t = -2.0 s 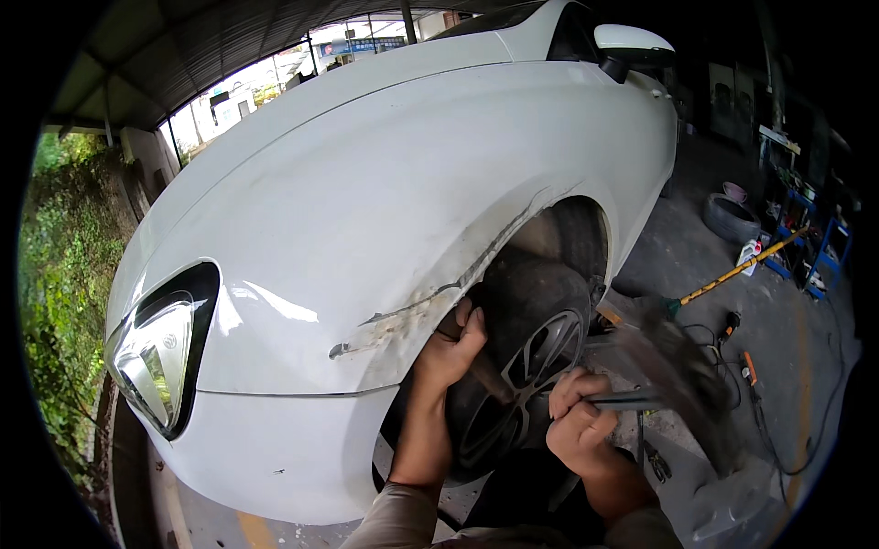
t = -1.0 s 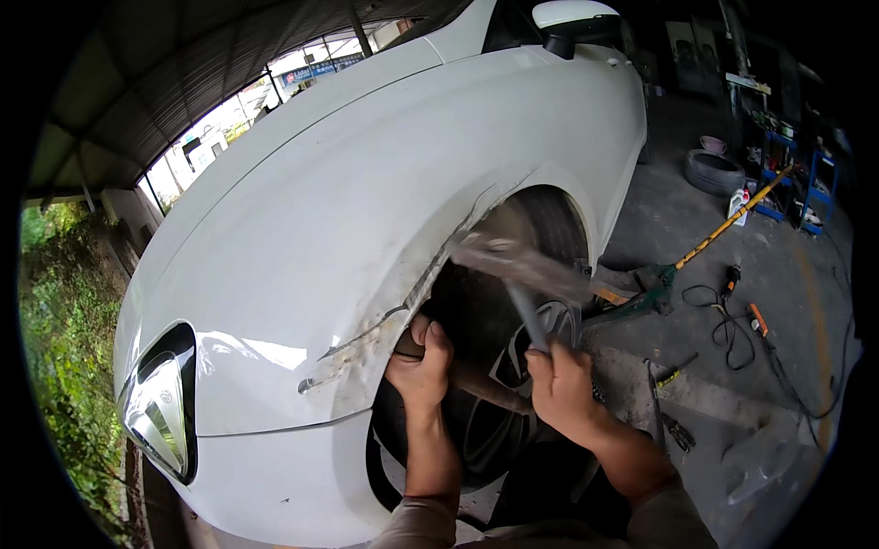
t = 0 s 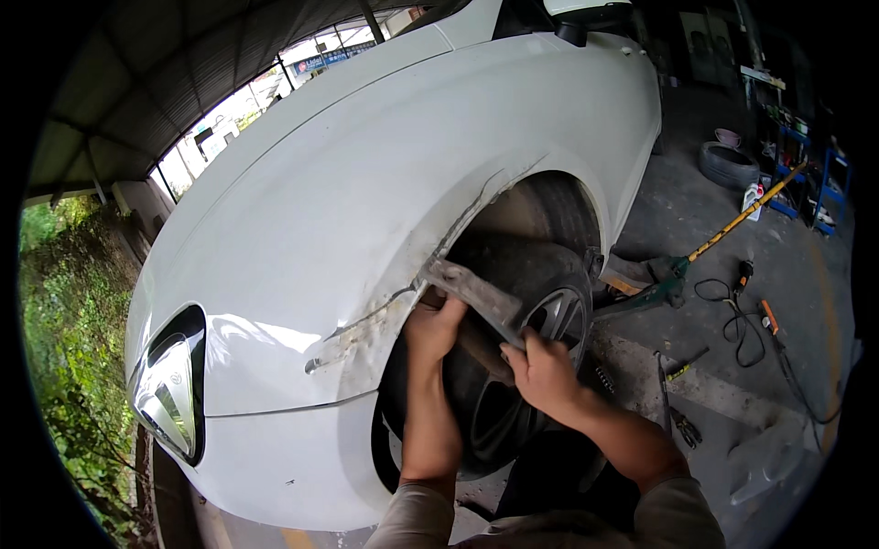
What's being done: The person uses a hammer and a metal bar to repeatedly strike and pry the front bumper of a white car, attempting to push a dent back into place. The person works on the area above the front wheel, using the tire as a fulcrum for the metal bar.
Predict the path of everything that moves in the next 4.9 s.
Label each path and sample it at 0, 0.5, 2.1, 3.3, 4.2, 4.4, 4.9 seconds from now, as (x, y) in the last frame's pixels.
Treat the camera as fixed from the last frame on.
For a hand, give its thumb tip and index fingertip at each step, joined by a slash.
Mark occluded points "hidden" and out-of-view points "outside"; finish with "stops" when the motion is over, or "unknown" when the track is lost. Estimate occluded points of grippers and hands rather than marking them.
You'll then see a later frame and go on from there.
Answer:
hammer with steel handle: (485, 307) (559, 307) (669, 378) (512, 248) (490, 262) (558, 227) (542, 211)
hammer with wooden handle: (470, 340) (470, 341) (462, 368) (455, 375) stops
left hand: (463, 280)/(454, 275) (459, 280)/(459, 281) (443, 328)/(423, 319) (436, 325)/(423, 353) (423, 325)/(411, 350) stops
right hand: (503, 348)/(516, 346) (539, 348)/(546, 344) (531, 349)/(531, 351) (533, 320)/(538, 329) (521, 310)/(528, 320) (540, 294)/(535, 310) (549, 270)/(539, 297)

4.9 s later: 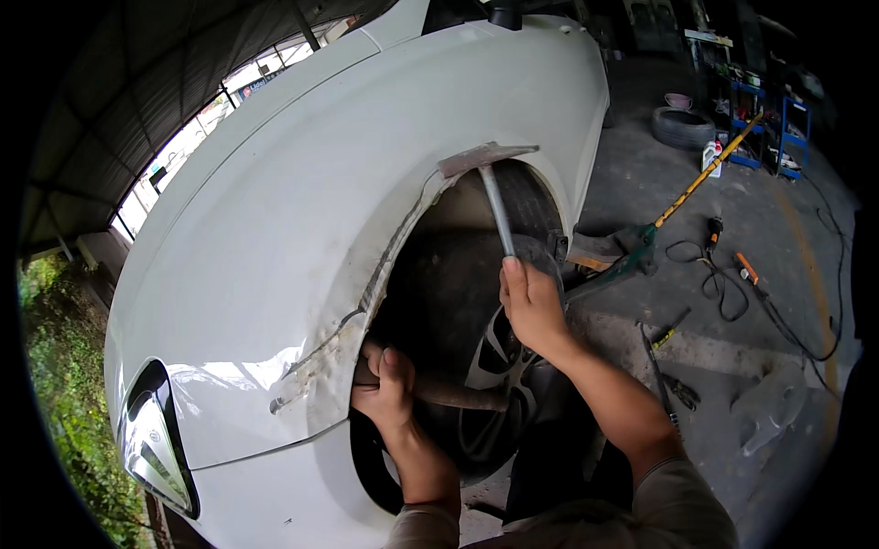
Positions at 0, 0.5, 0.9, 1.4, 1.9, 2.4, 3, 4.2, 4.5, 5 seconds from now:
hammer with steel handle: (494, 199) (548, 197) (525, 212) (469, 294) (592, 318) (580, 377) (454, 343) (566, 282) (470, 287) (442, 292)
hammer with wooden handle: (430, 388) (436, 387) (433, 393) (428, 402) (429, 407) (440, 407) (439, 414) (434, 418) (433, 416) (442, 385)
left hand: (389, 344)/(380, 365) (410, 339)/(403, 369) (428, 342)/(415, 368) (406, 348)/(396, 346) (409, 348)/(401, 350) (411, 345)/(401, 350) (414, 355)/(399, 356) (400, 362)/(385, 359) (400, 359)/(385, 356) (406, 319)/(395, 321)
right hand: (511, 260)/(505, 289) (528, 248)/(514, 279) (525, 279)/(521, 305) (489, 353)/(500, 357) (522, 371)/(522, 366) (507, 381)/(507, 373) (489, 373)/(499, 365) (495, 349)/(505, 354) (477, 354)/(495, 346) (475, 335)/(501, 336)

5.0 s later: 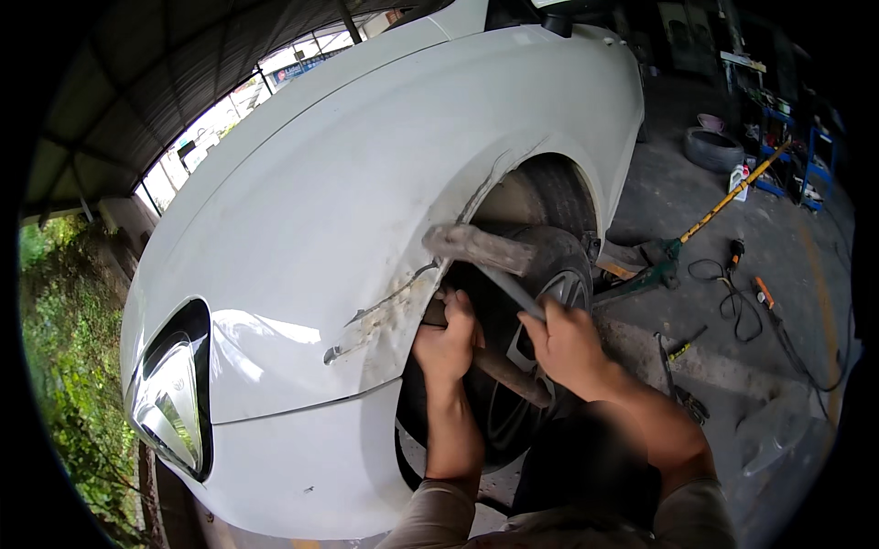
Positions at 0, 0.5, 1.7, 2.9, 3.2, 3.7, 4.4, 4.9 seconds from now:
hammer with steel handle: (494, 270) (559, 254) (529, 268) (508, 265) (482, 318) (452, 405) (554, 305) (542, 370)
hammer with wooden handle: (486, 360) (484, 365) (495, 343) (480, 424) (482, 431) (465, 446) (435, 451) (432, 495)
left hand: (458, 293)/(447, 295) (460, 297)/(446, 298) (481, 270)/(477, 285) (502, 362)/(502, 373) (493, 368)/(497, 391) (469, 380)/(471, 384) (457, 410)/(458, 394) (455, 509)/(450, 503)
right hand: (522, 313)/(545, 317) (527, 310)/(542, 310) (528, 318)/(546, 319) (528, 325)/(539, 321) (509, 353)/(520, 348) (490, 419)/(495, 414) (552, 347)/(520, 388) (561, 402)/(537, 426)

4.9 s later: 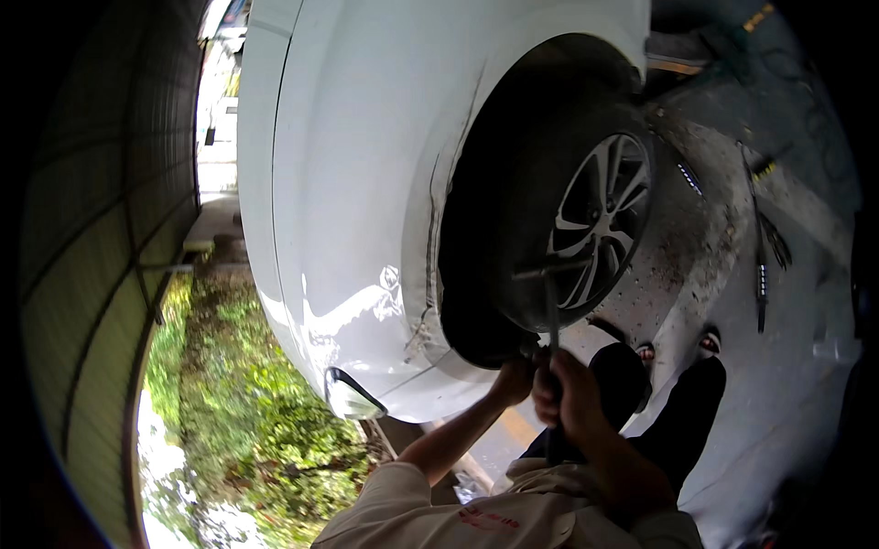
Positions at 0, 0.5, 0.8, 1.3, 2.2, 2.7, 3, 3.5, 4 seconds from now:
hammer with steel handle: (552, 313) (528, 325) (479, 331) (565, 322) (520, 354) (464, 351) (467, 342) (499, 310) (514, 300)
hammer with wooden handle: (526, 360) (460, 438) (446, 453) (453, 448) (463, 442) stops
left hand: (541, 370)/(541, 362) (464, 450)/(458, 446) (465, 454)/(461, 452) (457, 453)/(458, 450) (460, 461)/(461, 458) (463, 462)/(464, 459) (467, 456)/(468, 453) (472, 453)/(473, 450) (477, 452)/(478, 449)
right hand: (562, 345)/(543, 362) (524, 360)/(505, 391) (476, 371)/(464, 397) (522, 351)/(504, 386) (470, 388)/(461, 408) (442, 395)/(447, 402) (455, 386)/(452, 401) (468, 352)/(467, 384) (477, 341)/(476, 373)

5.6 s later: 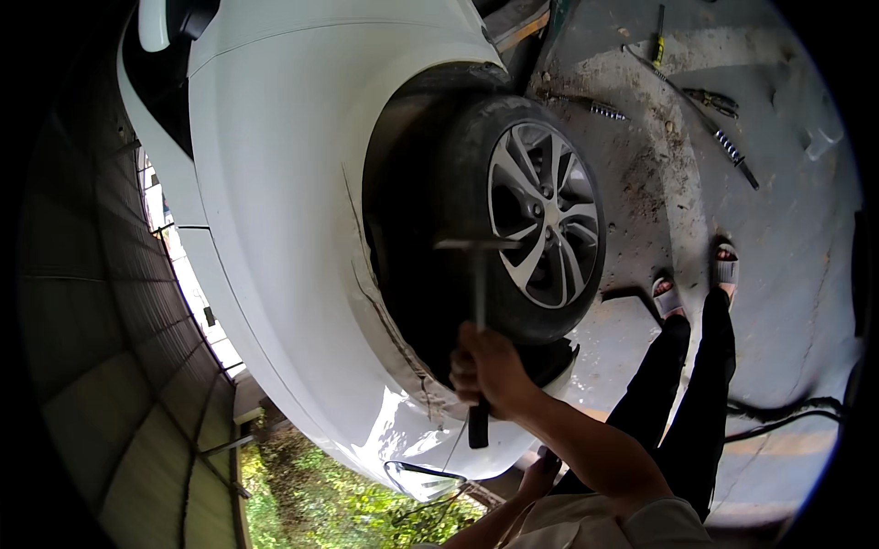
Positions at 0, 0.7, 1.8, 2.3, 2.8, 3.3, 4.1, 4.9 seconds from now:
hammer with steel handle: (479, 288) (416, 291) (480, 270) (682, 157) (469, 154) (436, 191) (481, 273) (473, 294)
hammer with wooden handle: (545, 464) hidden hidden (613, 360) (550, 296) stops
left hand: (561, 462)/(558, 457) (591, 404)/(579, 397) (615, 382)/(605, 380) (610, 349)/(599, 347) (530, 273)/(518, 279) (534, 275)/(518, 281) (526, 268)/(523, 275) unknown
right hand: (463, 321)/(472, 357) (413, 340)/(420, 364) (503, 323)/(514, 321) (726, 161)/(724, 148) (487, 113)/(468, 114) (485, 164)/(478, 146) (495, 230)/(475, 237) (474, 260)/(460, 254)

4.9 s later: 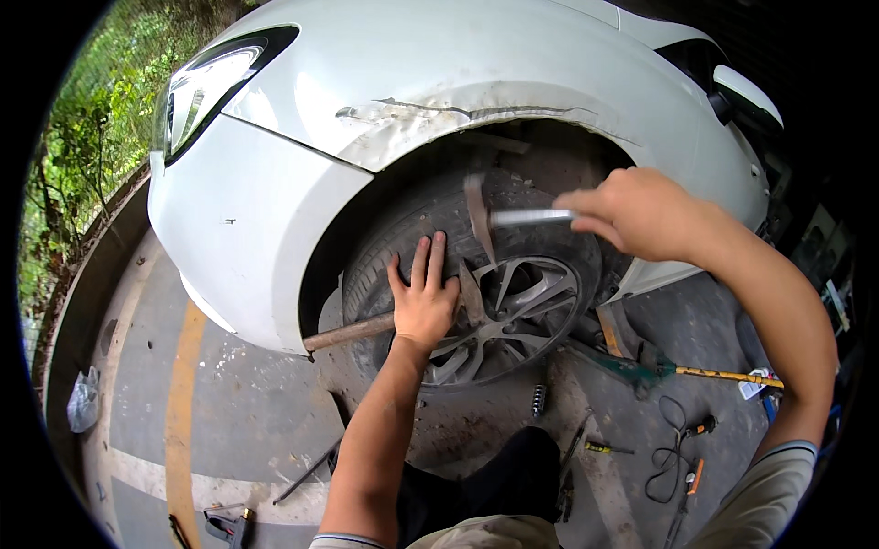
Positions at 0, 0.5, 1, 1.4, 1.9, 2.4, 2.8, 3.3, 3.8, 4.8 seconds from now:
hammer with steel handle: (514, 218) (532, 171) (532, 167) (530, 206) (531, 185) (546, 168) (536, 218) (533, 226) (558, 196) (568, 178)
right hand: (585, 225)/(574, 214) (593, 202)/(582, 185) (596, 187)/(580, 165) (591, 218)/(576, 194) (580, 222)/(571, 196) (594, 203)/(584, 183) (593, 228)/(584, 208) (590, 243)/(581, 225) (605, 224)/(598, 204) (606, 217)/(602, 197)

